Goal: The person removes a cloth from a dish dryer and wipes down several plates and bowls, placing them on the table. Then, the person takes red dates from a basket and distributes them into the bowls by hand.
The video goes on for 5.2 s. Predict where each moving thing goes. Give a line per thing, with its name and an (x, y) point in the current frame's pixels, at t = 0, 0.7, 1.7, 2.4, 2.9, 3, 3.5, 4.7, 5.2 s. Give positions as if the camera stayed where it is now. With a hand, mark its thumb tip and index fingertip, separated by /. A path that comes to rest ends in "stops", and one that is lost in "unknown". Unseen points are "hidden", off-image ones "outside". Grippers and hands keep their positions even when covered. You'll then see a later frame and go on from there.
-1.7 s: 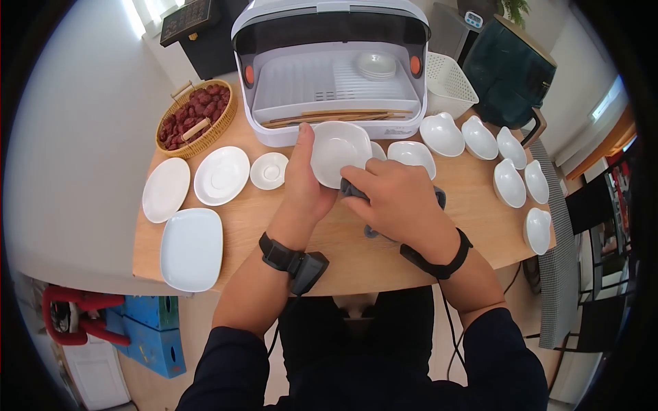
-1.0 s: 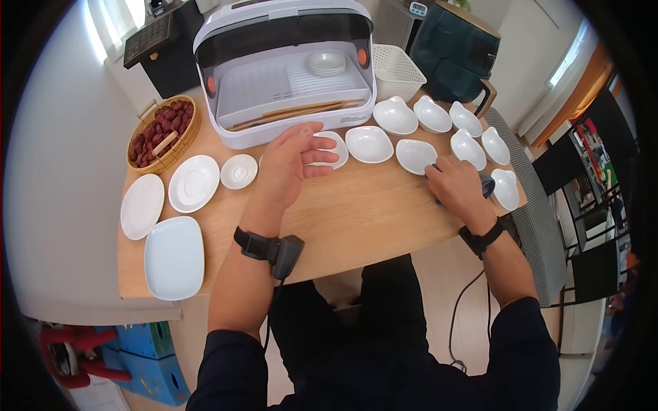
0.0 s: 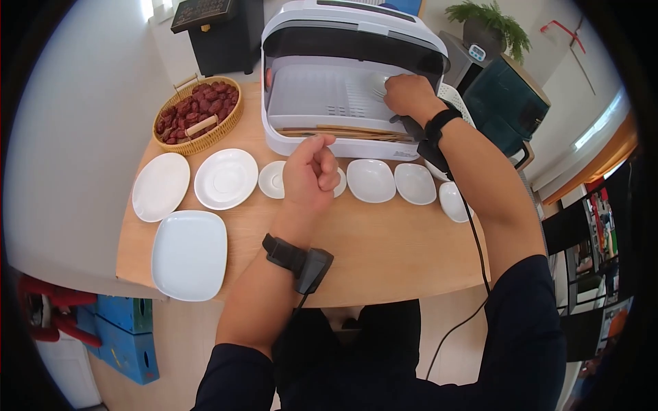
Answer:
gray cloth: (409, 125) (453, 152) (368, 181) (371, 205) (383, 193) (372, 200) (408, 197) (395, 227) (399, 212)
cream squarish bowl: (380, 84) (359, 100) (375, 166) (386, 177) (385, 183) (386, 175) (370, 171) (389, 187) (371, 166)
left hand: (316, 138)/(328, 138) (313, 128)/(343, 129) (331, 140)/(373, 148) (350, 150)/(384, 161) (352, 150)/(387, 162) (345, 150)/(384, 164) (324, 136)/(367, 136) (380, 164)/(366, 151) (355, 145)/(349, 138)
right hand: (395, 96)/(396, 94) (387, 126)/(387, 123) (375, 203)/(373, 193) (380, 198)/(377, 196) (386, 183)/(385, 172) (378, 198)/(373, 190) (412, 160)/(403, 149) (403, 157)/(378, 159) (403, 151)/(382, 149)

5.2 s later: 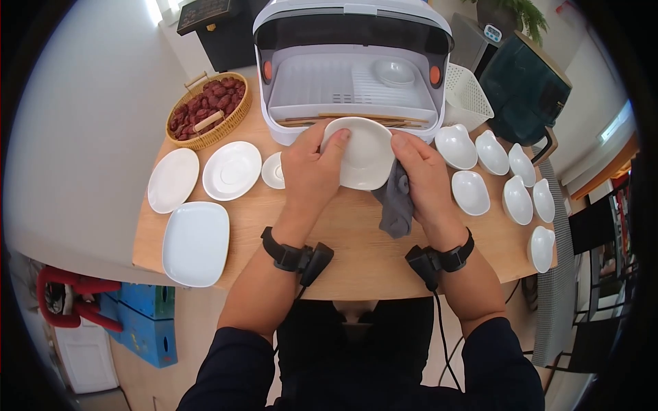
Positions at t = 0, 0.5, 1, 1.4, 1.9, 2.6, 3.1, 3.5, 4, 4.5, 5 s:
gray cloth: (396, 202) (396, 190) (378, 199) (409, 223) (382, 209) (407, 242) (393, 225) (486, 311) (506, 290) (499, 246) (409, 103)
cream squarish bowl: (359, 153) (364, 156) (359, 158) (357, 156) (360, 158) (356, 154) (355, 152) (468, 247) (502, 230) hidden hidden
left hand: (345, 132)/(341, 125) (327, 126)/(363, 122) (329, 129)/(360, 125) (324, 128)/(354, 121) (322, 128)/(361, 125) (317, 125)/(356, 120) (320, 122)/(357, 122) (365, 145)/(380, 143) (362, 148)/(375, 144) (343, 137)/(353, 137) (323, 131)/(334, 132)
right hand: (397, 136)/(378, 135) (394, 137)/(388, 134) (378, 169)/(375, 158) (386, 190)/(375, 180) (375, 178)/(371, 166) (370, 207)/(365, 187) (378, 187)/(372, 174) (478, 274)/(481, 265) (511, 260)/(509, 251) (479, 184)/(485, 184) (400, 83)/(402, 81)

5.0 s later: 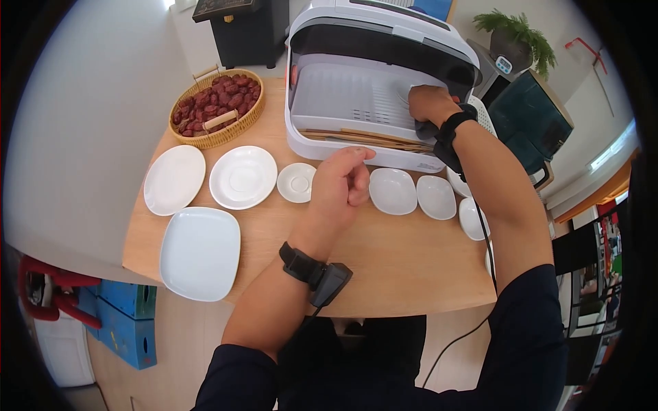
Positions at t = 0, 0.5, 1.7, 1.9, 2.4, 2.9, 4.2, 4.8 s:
gray cloth: (426, 128) (429, 152) (397, 238) (401, 222) (401, 224) (441, 191) (421, 209) (407, 231)
white squarish bowl: (412, 92) (406, 86) (387, 183) (401, 197) (403, 198) (388, 181) (397, 196) (376, 166)
left hand: (357, 151)/(367, 154) (355, 143)/(372, 149) (356, 150)/(395, 152) (379, 159)/(410, 165) (385, 163)/(410, 168) (364, 151)/(394, 149) (393, 172)/(375, 178) (365, 147)/(351, 158)
right hand: (420, 108)/(422, 106) (419, 106)/(423, 110) (397, 218)/(392, 210) (408, 196)/(407, 191) (412, 196)/(407, 193) (445, 177)/(440, 161) (433, 167)/(412, 161) (407, 172)/(389, 165)

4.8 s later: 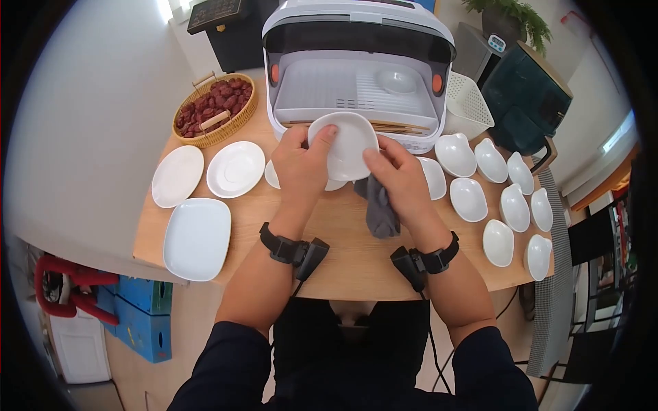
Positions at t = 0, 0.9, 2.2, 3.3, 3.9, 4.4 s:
gray cloth: (379, 209) (369, 177) (396, 182) (363, 194) (366, 209) (365, 214)
white squarish bowl: (343, 146) (367, 173) (354, 162) (369, 179) (369, 171) (362, 157)
left hand: (332, 129)/(322, 141) (339, 134)/(381, 139) (312, 125)/(360, 126) (348, 140)/(383, 146) (344, 139)/(378, 143) (333, 137)/(363, 134)
right hand: (371, 148)/(359, 145) (372, 165)/(373, 159) (389, 161)/(392, 153) (370, 168)/(375, 164) (360, 183)/(363, 180) (355, 191)/(359, 185)

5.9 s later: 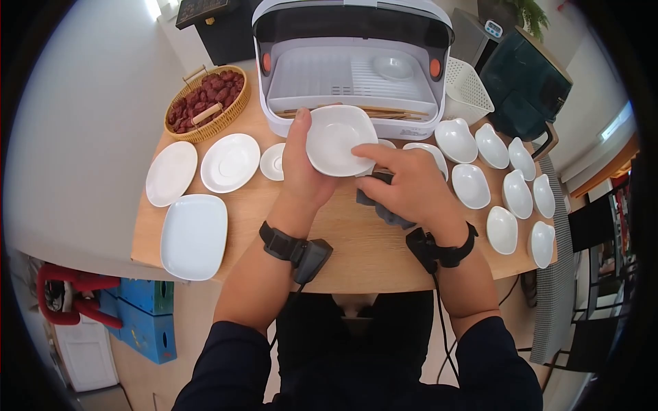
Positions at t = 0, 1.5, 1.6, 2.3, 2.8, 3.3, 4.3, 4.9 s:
gray cloth: (386, 209) (461, 199) (445, 149) (444, 69) (388, 188) (344, 148) (353, 195) (397, 163)
white squarish bowl: (341, 140) (442, 211) stops
white squarish bowl: (392, 69) (392, 69) (392, 69) (365, 54) (337, 130) (343, 139) (347, 142) (366, 143)
left hand: (299, 111)/(340, 106) (334, 125)/(344, 125) (326, 122)/(335, 122) (317, 118)/(332, 119) (304, 110)/(349, 105) (299, 116)/(353, 116) (306, 116)/(350, 115) (339, 119)/(357, 124)
right hand: (365, 177)/(363, 158) (443, 160)/(459, 163) (424, 110)/(437, 112) (383, 72)/(385, 72) (363, 151)/(377, 151) (361, 167)/(349, 158) (362, 177)/(354, 166) (406, 112)/(391, 98)

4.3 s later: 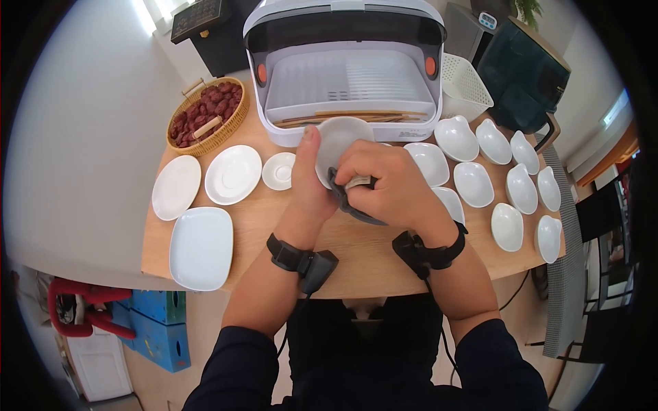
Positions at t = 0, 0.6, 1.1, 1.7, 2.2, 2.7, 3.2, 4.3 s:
gray cloth: (352, 203) (394, 168) (392, 151) (372, 207) (382, 190) (371, 163) (341, 173) (352, 188)
white squarish bowl: (343, 150) (361, 150) (371, 173) (345, 147) (333, 145) (320, 152) (345, 163) (348, 167)
left hand: (301, 127)/(346, 123) (334, 128)/(354, 130) (366, 148)/(372, 147) (332, 127)/(321, 134) (316, 123)/(322, 123) (286, 120)/(336, 111) (308, 125)/(358, 127) (325, 133)/(358, 126)
right hand: (360, 184)/(351, 174) (400, 116)/(385, 103) (395, 123)/(378, 115) (365, 132)/(343, 142) (368, 124)/(361, 122) (362, 140)/(367, 129) (347, 168)/(346, 160) (348, 168)/(348, 163)

